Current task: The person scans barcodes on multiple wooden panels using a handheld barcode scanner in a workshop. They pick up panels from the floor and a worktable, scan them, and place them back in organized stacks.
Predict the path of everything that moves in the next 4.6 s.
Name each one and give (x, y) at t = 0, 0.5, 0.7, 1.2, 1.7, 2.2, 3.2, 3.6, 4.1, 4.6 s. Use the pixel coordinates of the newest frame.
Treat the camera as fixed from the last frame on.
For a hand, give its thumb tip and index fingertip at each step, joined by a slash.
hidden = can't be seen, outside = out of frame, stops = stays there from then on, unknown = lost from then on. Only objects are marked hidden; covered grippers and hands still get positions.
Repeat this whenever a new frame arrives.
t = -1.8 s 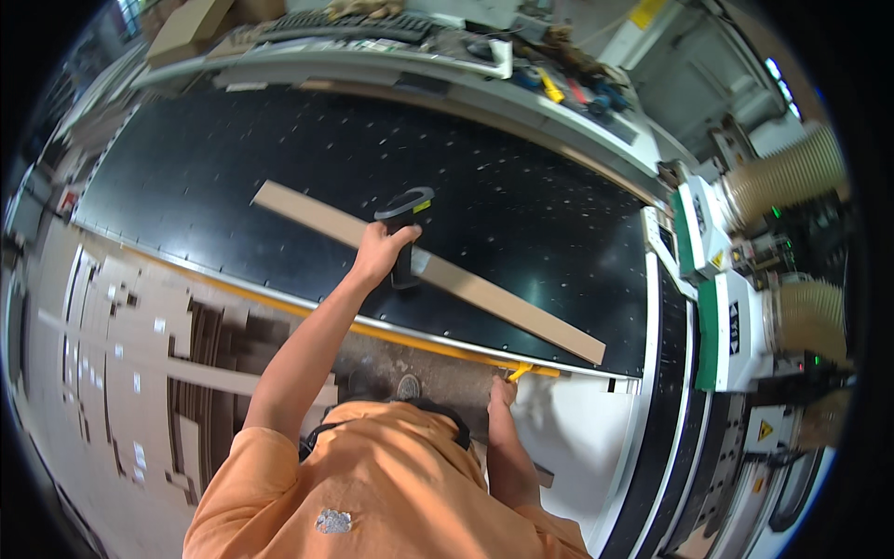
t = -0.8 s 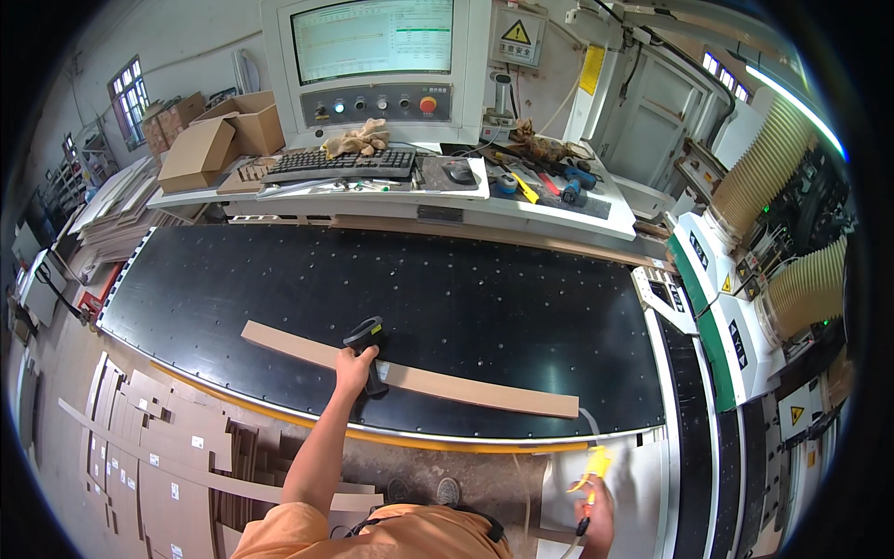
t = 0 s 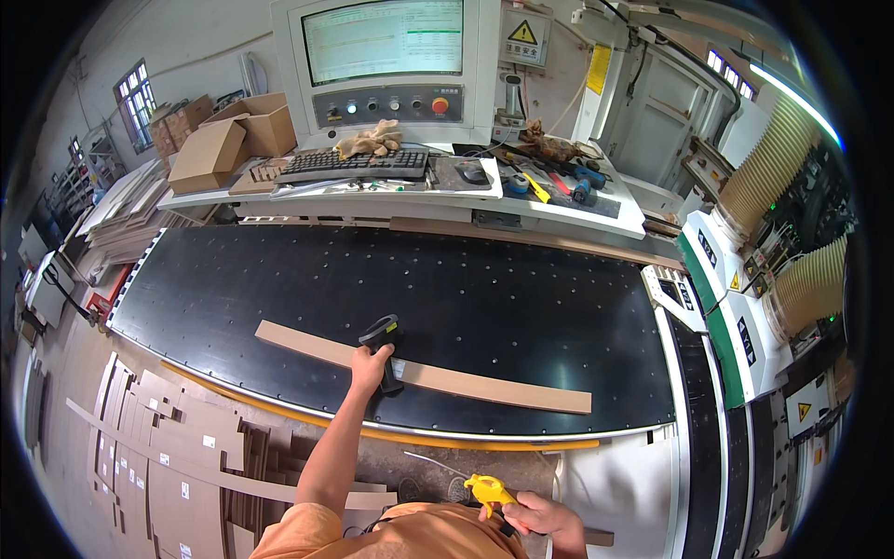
yellow air blow gun: (489, 491) (490, 484) (494, 479) (506, 470) (565, 441) (608, 456) (632, 448) (617, 446) (504, 483) (624, 451)
right hand: (502, 507)/(484, 513) (501, 502)/(485, 509) (505, 496)/(488, 505) (515, 481)/(497, 486) (566, 451)/(546, 459) (602, 466)/(584, 471) (639, 457)/(612, 459) (620, 453)/(594, 461) (526, 485)/(504, 500) (625, 460)/(601, 463)

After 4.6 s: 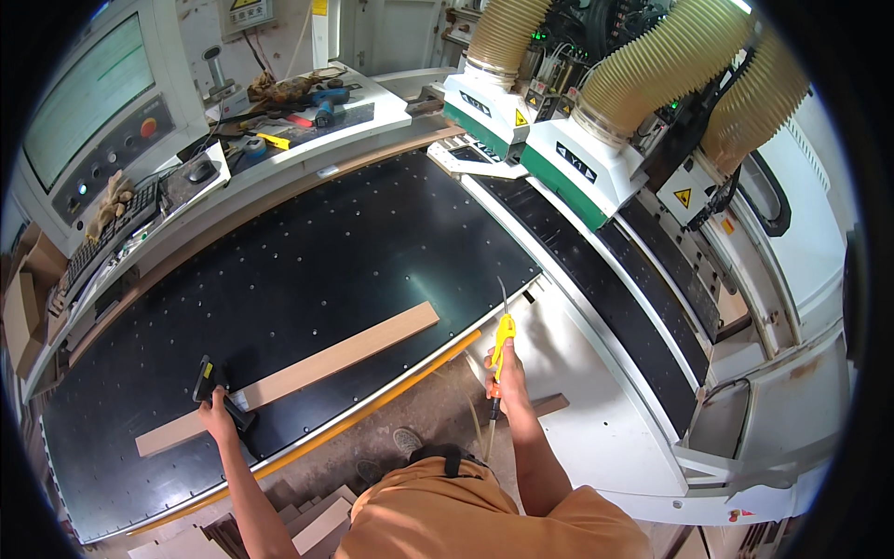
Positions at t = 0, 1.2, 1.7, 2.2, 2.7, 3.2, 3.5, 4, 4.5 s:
yellow air blow gun: (504, 331) (502, 322) (508, 320) (496, 320) (487, 323) (485, 324) stops
right hand: (512, 340)/(490, 355) (508, 334)/(489, 347) (512, 334)/(492, 343) (503, 331)/(483, 341) (494, 333)/(476, 345) (491, 336)/(475, 348) (490, 335)/(474, 347) stops

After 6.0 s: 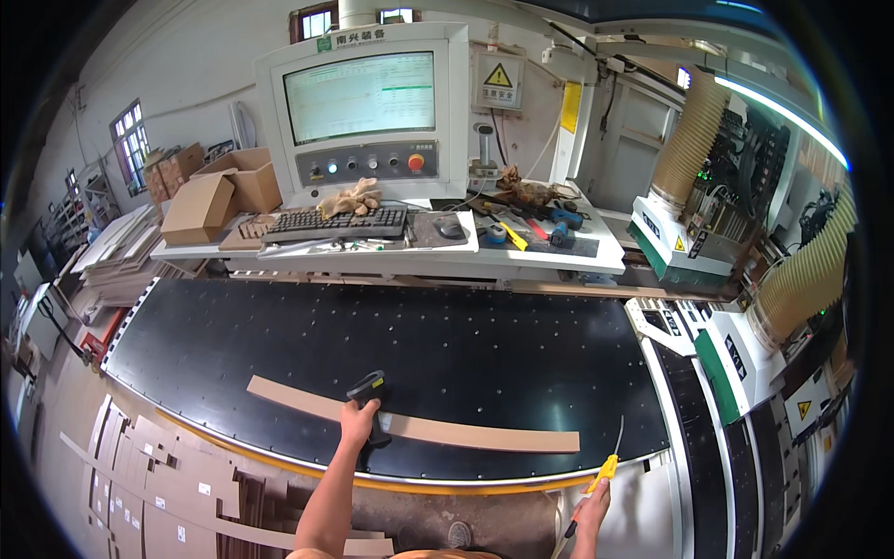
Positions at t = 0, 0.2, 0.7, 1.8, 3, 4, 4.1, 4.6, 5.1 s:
black handheld barcode scanner: (367, 398) (366, 397) (363, 394) (340, 558) (252, 541) hidden hidden hidden hidden
yellow air blow gun: (606, 470) (607, 468) (633, 488) (560, 484) hidden hidden hidden hidden hidden
very long narrow wooden strip: (161, 503) (161, 503) (161, 503) (161, 503) (156, 538) hidden hidden hidden hidden
left hand: (375, 403)/(371, 407) (374, 402)/(372, 404) (368, 397)/(367, 405) (352, 558)/(350, 553) (252, 536)/(260, 538) unknown
right hand: (608, 480)/(591, 486) (607, 478)/(590, 485) (629, 486)/(611, 488) (510, 518)/(513, 520) (477, 548)/(469, 527) outside outside unknown

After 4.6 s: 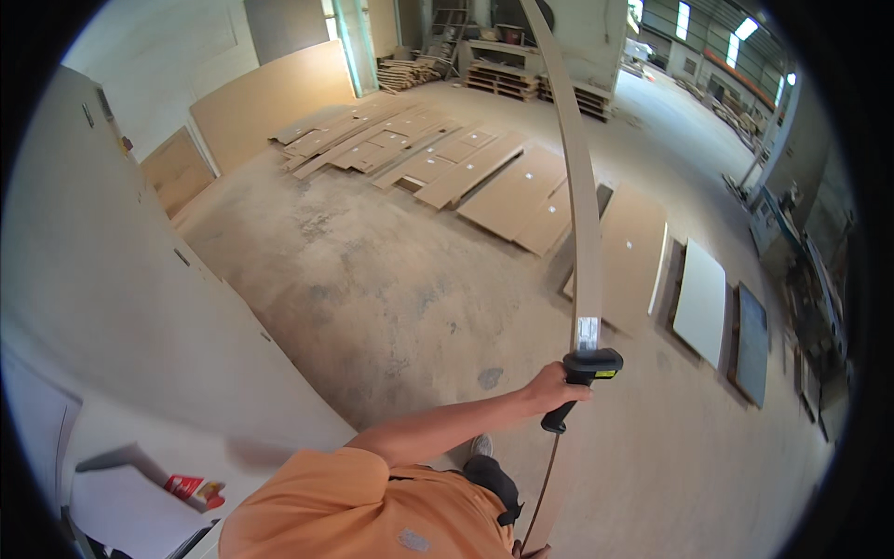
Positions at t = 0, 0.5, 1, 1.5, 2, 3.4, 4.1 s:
black handheld barcode scanner: (583, 377) (395, 221) (315, 226) (233, 216) (222, 178) (270, 151) (274, 156)
very long narrow wooden strip: (587, 330) (465, 61) (391, 17) (356, 93) (326, 113) (344, 109) (345, 123)
left hand: (588, 396)/(581, 394) (406, 224)/(410, 220) (319, 222)/(323, 227) (237, 212)/(234, 219) (227, 176)/(224, 180) (273, 148)/(273, 152) (276, 155)/(275, 157)
right hand: (518, 541)/(540, 541) (441, 226)/(456, 224) (338, 111)/(349, 109) (311, 131)/(320, 136) (293, 145)/(300, 149) (294, 139)/(302, 140) (290, 158)/(303, 158)

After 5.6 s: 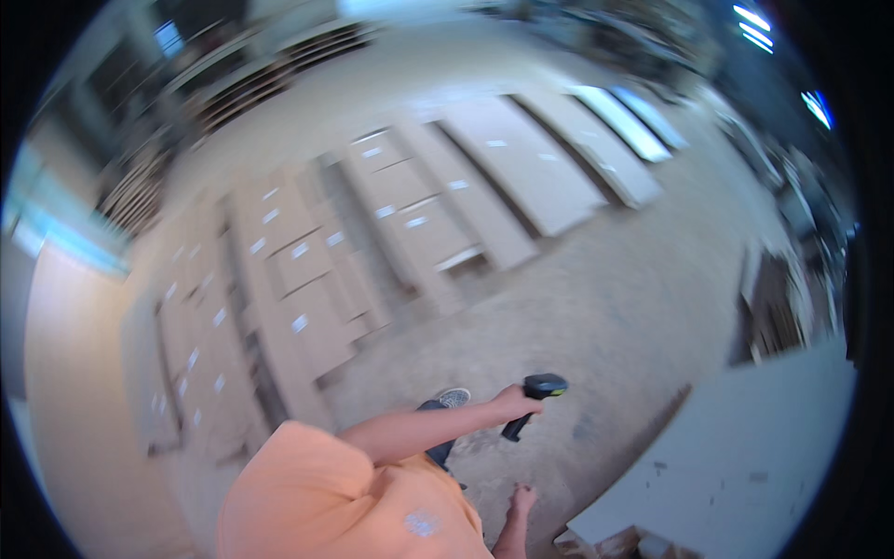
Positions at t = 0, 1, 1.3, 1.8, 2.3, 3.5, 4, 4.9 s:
black handheld barcode scanner: (535, 397) (729, 305) (749, 283) (781, 287) (798, 302) (811, 328) (814, 376) (820, 403)
left hand: (538, 409)/(533, 411) (731, 313)/(725, 315) (750, 286)/(747, 288) (783, 290)/(780, 291) (800, 305)/(797, 306) (813, 331)/(811, 333) (815, 378)/(813, 379) (821, 405)/(819, 406)
right hand: (514, 483)/(518, 485) (655, 404)/(649, 412) (723, 352)/(720, 358) (699, 371)/(695, 372) (775, 338)/(774, 341) (768, 396)/(766, 395) (778, 412)/(775, 415) (770, 437)/(767, 435)

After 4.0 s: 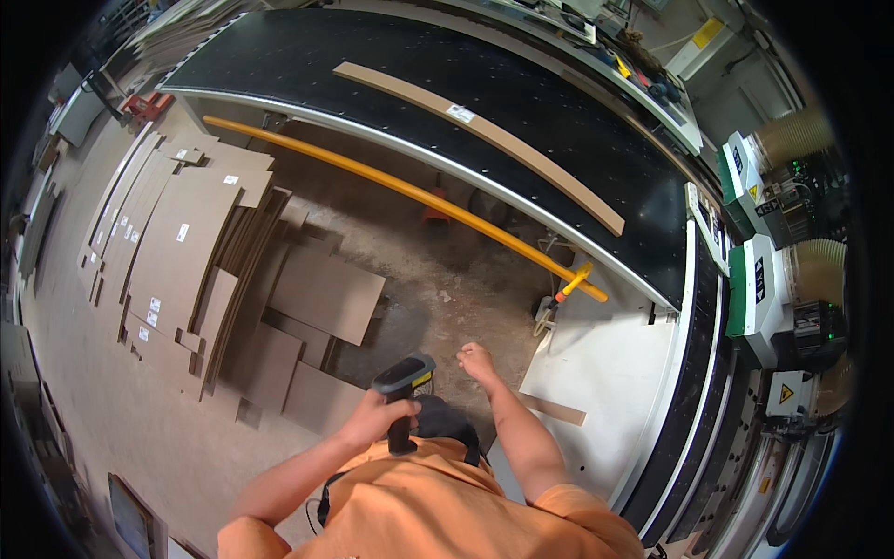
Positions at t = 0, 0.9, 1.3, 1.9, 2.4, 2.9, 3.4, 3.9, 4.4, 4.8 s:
black handheld barcode scanner: (401, 391) (446, 186) (330, 223) (274, 256) (258, 261) (254, 234) (261, 252) (293, 312) (340, 381) (381, 538)
wide rectangular wooden panel with label: (217, 172) (217, 172) (217, 172) (217, 172) (217, 172) (224, 182) (243, 182) (277, 201) (287, 246) (262, 466)
left hand: (415, 400)/(417, 401) (461, 185)/(461, 201) (342, 213)/(352, 224) (279, 248)/(294, 252) (261, 252)/(276, 251) (257, 226)/(271, 223) (266, 243)/(283, 243) (297, 302)/(314, 301) (343, 374)/(359, 370) (380, 530)/(388, 520)
right hand: (459, 355)/(462, 352) (499, 325)/(494, 334) (460, 274)/(463, 272) (354, 253)/(358, 251) (309, 215)/(316, 216) (272, 192)/(278, 198) (299, 192)/(305, 199) (353, 241)/(352, 244) (369, 288)/(366, 290) (378, 433)/(360, 431)

